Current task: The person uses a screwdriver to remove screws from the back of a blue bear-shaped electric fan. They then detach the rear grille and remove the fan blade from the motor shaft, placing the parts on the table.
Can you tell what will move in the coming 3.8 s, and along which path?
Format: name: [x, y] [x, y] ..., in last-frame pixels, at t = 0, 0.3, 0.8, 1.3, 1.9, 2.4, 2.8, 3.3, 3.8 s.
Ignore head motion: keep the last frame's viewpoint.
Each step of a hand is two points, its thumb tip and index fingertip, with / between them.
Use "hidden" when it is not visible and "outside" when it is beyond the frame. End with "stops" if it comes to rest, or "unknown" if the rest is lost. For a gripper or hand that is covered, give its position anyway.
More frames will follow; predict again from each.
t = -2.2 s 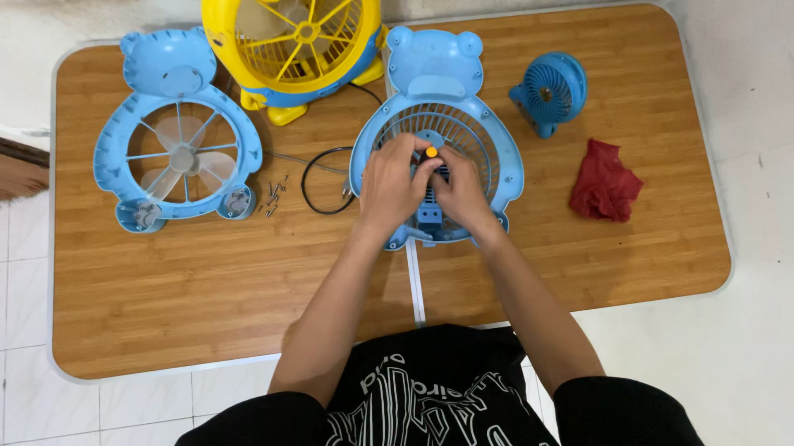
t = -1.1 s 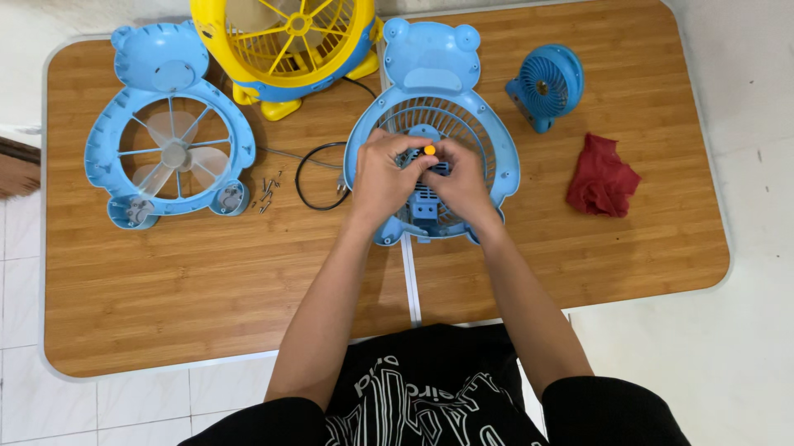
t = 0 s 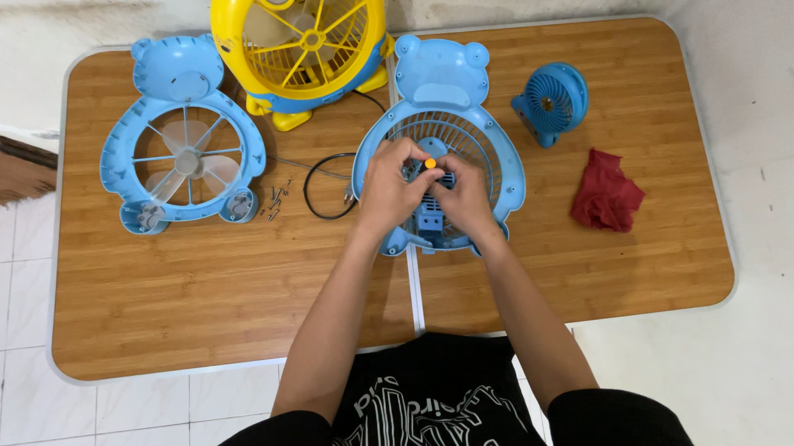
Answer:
left hand: [442, 172]/[424, 160] [429, 172]/[440, 148] [436, 173]/[423, 158] [433, 166]/[448, 147] [441, 172]/[431, 154] [436, 172]/[443, 155] [445, 179]/[429, 161] [435, 172]/[438, 154] [428, 168]/[437, 144]

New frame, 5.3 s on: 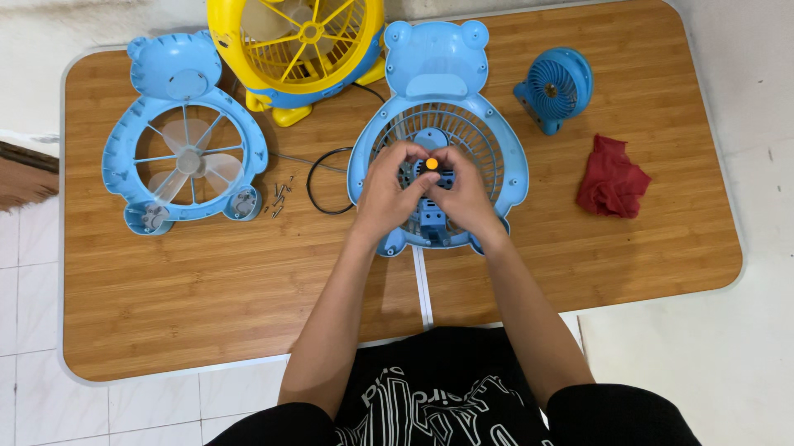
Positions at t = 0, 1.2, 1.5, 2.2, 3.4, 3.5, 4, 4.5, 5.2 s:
screwdriver with black and orange handle: [431, 166] [425, 163] [423, 165] [425, 163] [436, 154] [441, 152] [461, 148] [467, 154] [460, 158]
left hand: [437, 175]/[425, 154] [423, 175]/[427, 147] [428, 178]/[418, 159] [424, 178]/[425, 155] [441, 167]/[434, 146] [447, 162]/[442, 140] [457, 162]/[471, 133] [454, 165]/[480, 141] [456, 162]/[470, 139]
right hand: [423, 180]/[425, 161] [426, 181]/[420, 161] [421, 184]/[420, 164] [439, 184]/[428, 157] [503, 161]/[505, 135] [491, 171]/[490, 146] [491, 171]/[487, 147] [492, 171]/[488, 149] [462, 152]/[473, 142]

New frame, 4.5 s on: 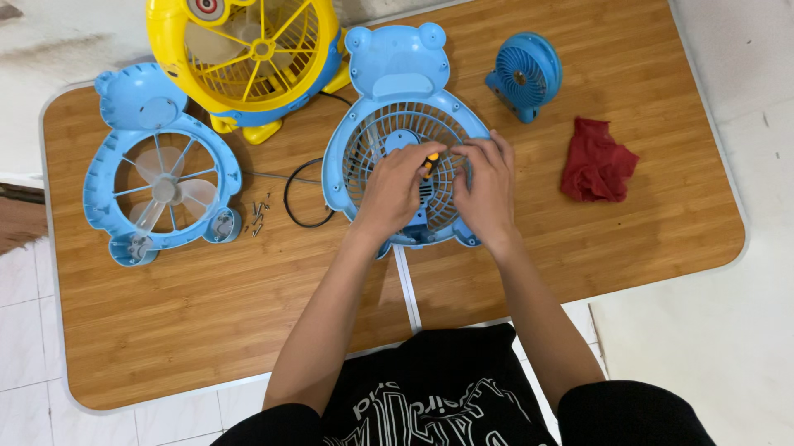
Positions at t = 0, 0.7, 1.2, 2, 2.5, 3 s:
left hand: [420, 172]/[441, 146] [421, 169]/[432, 145] [430, 178]/[430, 150] [433, 174]/[439, 154] [433, 175]/[441, 139] [435, 176]/[427, 157]
right hand: [463, 173]/[457, 151] [427, 158]/[437, 147] [428, 163]/[440, 154] [433, 166]/[442, 150] [440, 167]/[431, 158] [425, 177]/[437, 158]

